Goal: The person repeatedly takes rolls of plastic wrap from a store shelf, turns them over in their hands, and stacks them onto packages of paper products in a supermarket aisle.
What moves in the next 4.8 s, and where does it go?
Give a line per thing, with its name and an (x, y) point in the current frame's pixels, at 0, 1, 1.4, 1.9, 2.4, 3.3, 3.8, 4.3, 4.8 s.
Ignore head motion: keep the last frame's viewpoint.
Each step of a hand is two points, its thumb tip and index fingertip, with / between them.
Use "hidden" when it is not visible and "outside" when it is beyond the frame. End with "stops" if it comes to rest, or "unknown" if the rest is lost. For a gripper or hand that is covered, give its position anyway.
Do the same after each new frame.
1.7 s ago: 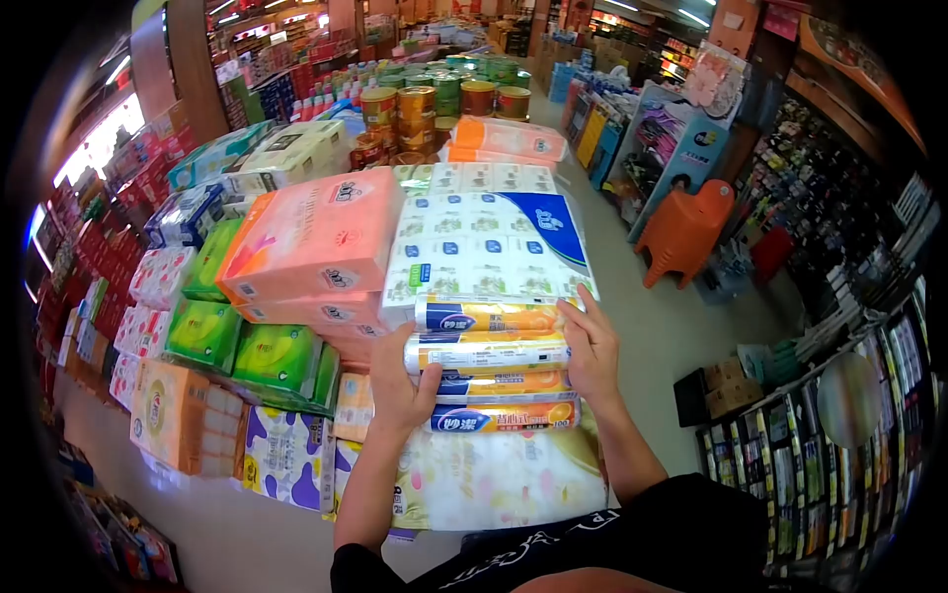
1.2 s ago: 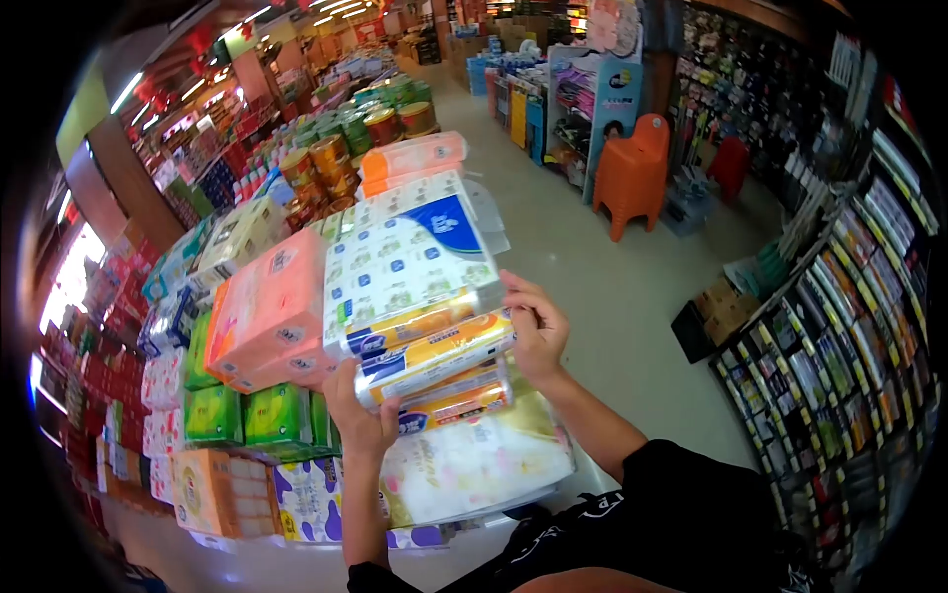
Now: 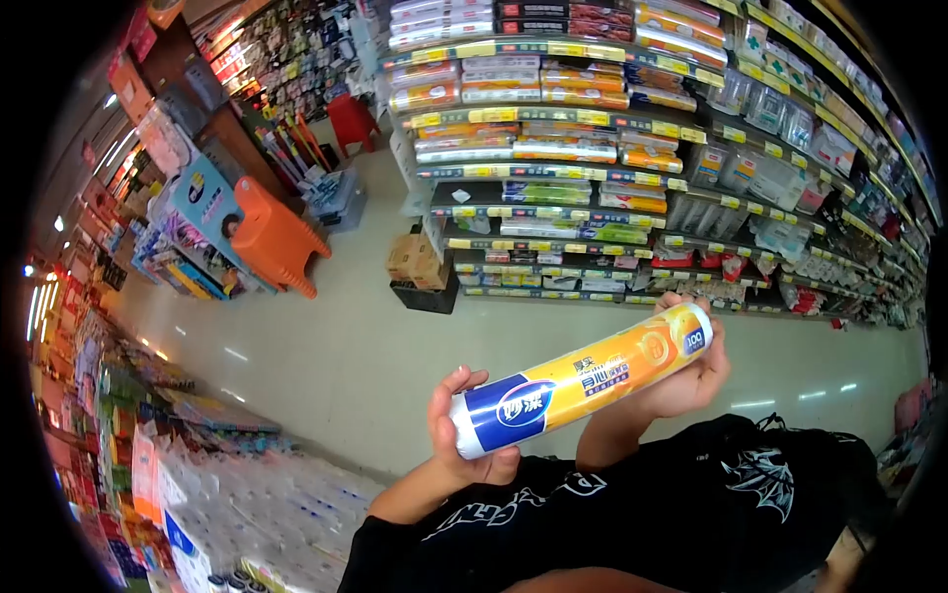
yellow and blue plastic wrap roll: (582, 381) (620, 148) (670, 120) (666, 112) stops
left hand: (518, 457)/(427, 418) (585, 147)/(554, 103) (642, 117)/(635, 92) (649, 100)/(645, 92) (625, 110)/(622, 96) (493, 360)/(465, 352) (441, 478)/(431, 489) (378, 549)/(367, 553) outside
right hand: (715, 336)/(691, 313) (687, 148)/(689, 142) (710, 116)/(715, 117) (692, 96)/(700, 92) (680, 94)/(684, 93) (490, 355)/(455, 354) (429, 484)/(419, 499) (364, 554)/(351, 566) outside

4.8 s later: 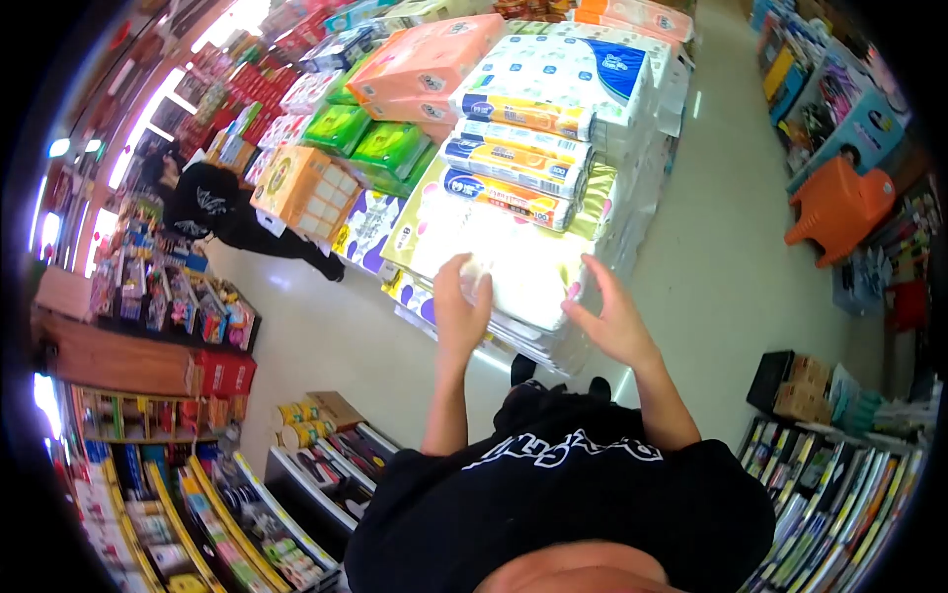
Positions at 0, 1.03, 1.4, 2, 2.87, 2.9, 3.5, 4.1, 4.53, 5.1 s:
orange and blue plastic wrap roll: (505, 197) (482, 256) (553, 339) (605, 429) outside outside outside hidden hidden hidden
left hand: (484, 279)/(466, 255) (447, 251)/(427, 224) (510, 314)/(491, 282) (555, 396)/(540, 353) outside outside outside unknown
right hand: (566, 306)/(587, 259) (513, 318)/(555, 290) (570, 433)/(617, 392) (607, 504)/(659, 480) outside outside outside unknown

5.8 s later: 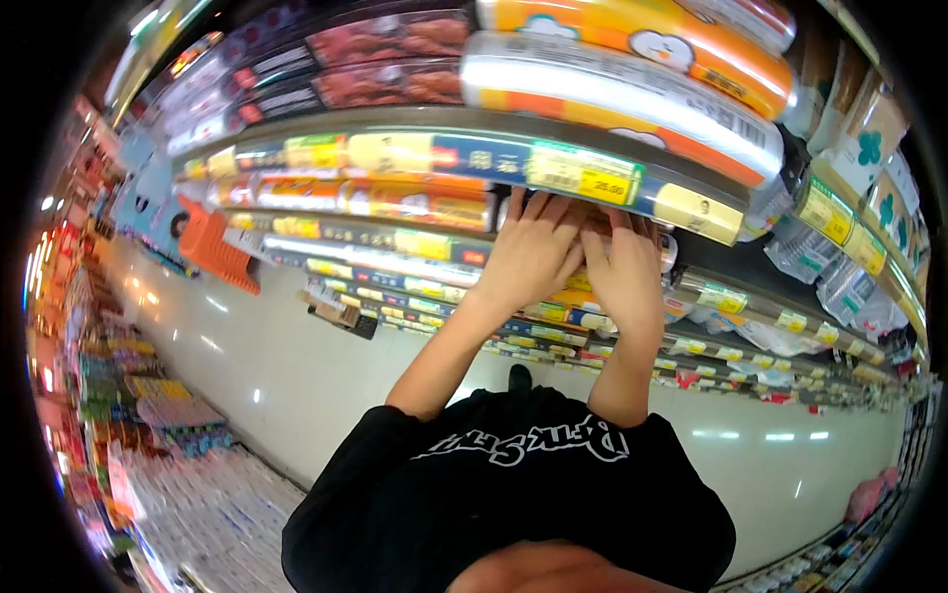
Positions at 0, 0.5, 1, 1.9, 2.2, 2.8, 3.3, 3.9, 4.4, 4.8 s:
yellow and blue plastic wrap roll: outside outside outside outside outside outside outside (354, 587) (470, 533) (533, 424)
left hand: (579, 245)/(581, 212) (371, 480)/(342, 462) (358, 545)/(345, 534) outside outside outside outside outside/(312, 586) (421, 549)/(401, 524) (468, 440)/(444, 407)
right hand: (591, 232)/(604, 206) (361, 553)/(345, 521) outside/(323, 583) outside outside outside outside/(214, 582) outside (488, 560)/(545, 543) (575, 466)/(628, 437)

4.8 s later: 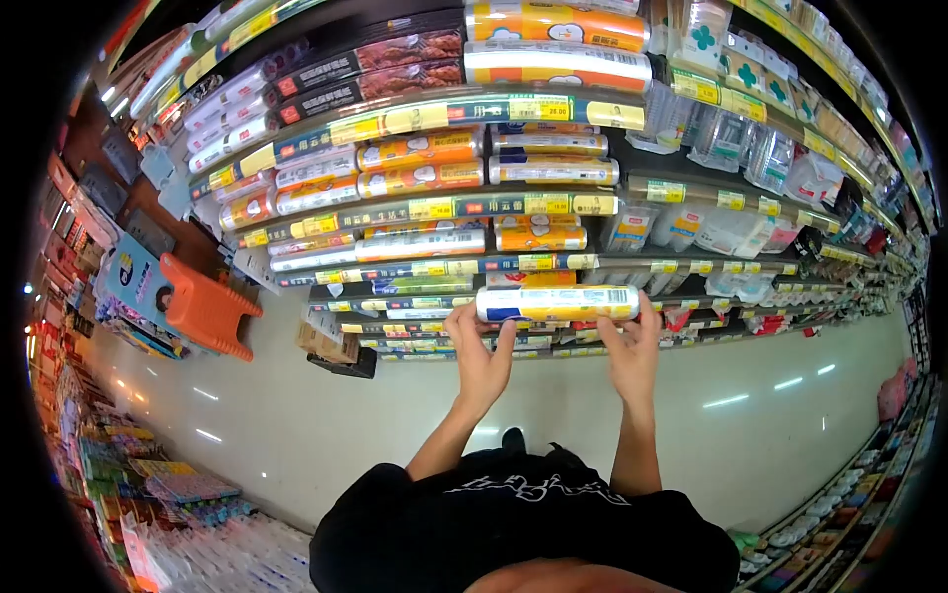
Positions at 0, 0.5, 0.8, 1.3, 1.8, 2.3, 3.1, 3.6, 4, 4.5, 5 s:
yellow and blue plastic wrap roll: (557, 304) (561, 150) hidden hidden hidden hidden hidden hidden hidden hidden hidden
left hand: (509, 326)/(482, 301) (523, 176)/(488, 144) (527, 144)/(516, 133) (540, 161)/(535, 146) (532, 243)/(517, 218) (529, 532)/(497, 523) outside outside outside unknown
right hand: (603, 323)/(635, 294) (607, 176)/(631, 153) (586, 144)/(595, 126) (571, 155)/(576, 138) (521, 218)/(515, 209) (551, 556)/(517, 547) outside outside outside outside outside

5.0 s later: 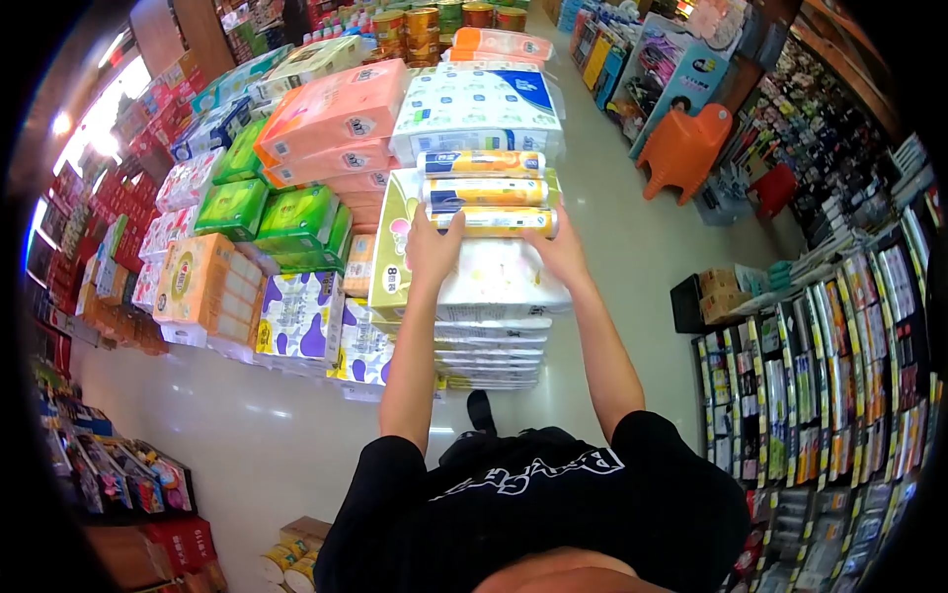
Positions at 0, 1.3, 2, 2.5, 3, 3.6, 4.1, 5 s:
yellow and blue plastic wrap roll: (492, 222) (796, 498) (836, 504) (872, 463) hidden hidden hidden hidden
left hand: (461, 216)/(421, 204) (806, 489)/(812, 462) (843, 491)/(853, 469) (875, 457)/(881, 434) (886, 437)/(889, 431) (884, 438)/(887, 432) (883, 440)/(886, 434) (859, 405)/(861, 396)
right hand: (525, 232)/(549, 204) (796, 526)/(801, 535) (831, 522)/(831, 537) (866, 484)/(867, 494) (881, 457)/(883, 458) (881, 455)/(882, 454) (879, 452)/(880, 451) (864, 392)/(865, 390)

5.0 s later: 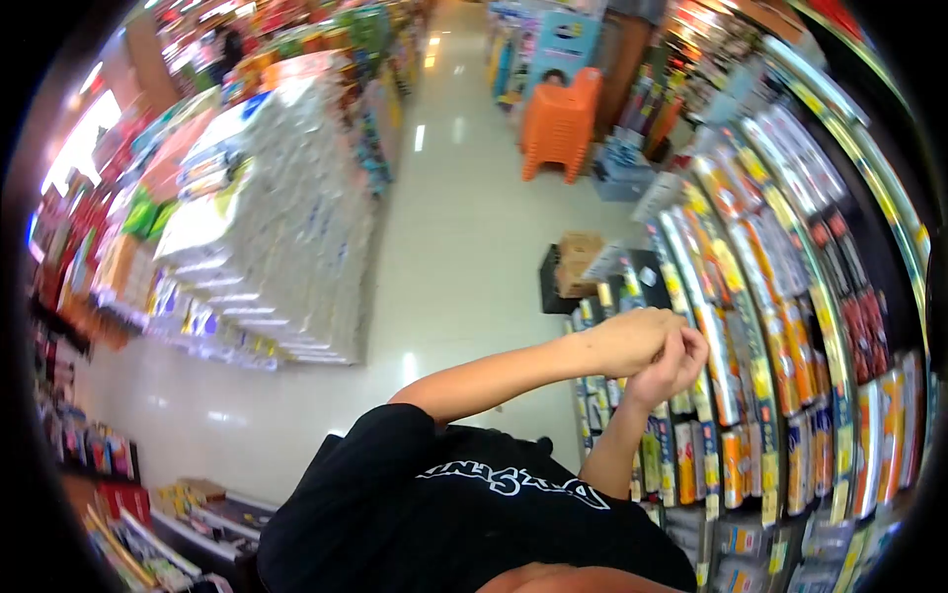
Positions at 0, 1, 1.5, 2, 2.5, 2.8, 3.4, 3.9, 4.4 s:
yellow and blue plastic wrap roll: (209, 166) (209, 166) (209, 166) (206, 169) (192, 159) (193, 167) (329, 510) (580, 568) (717, 535)
left hand: (666, 362)/(675, 343) (236, 231)/(236, 227) (207, 210)/(210, 206) (183, 182)/(175, 180) (166, 169)/(163, 166) (155, 182)/(149, 168) (280, 470)/(298, 393) (545, 544)/(573, 477) (700, 501)/(714, 465)
right hand: (676, 332)/(680, 329) (213, 214)/(221, 210) (199, 199)/(210, 195) (197, 172)/(219, 154) (184, 164)/(202, 142) (178, 184)/(196, 155) (294, 549)/outside outside (712, 565)/outside

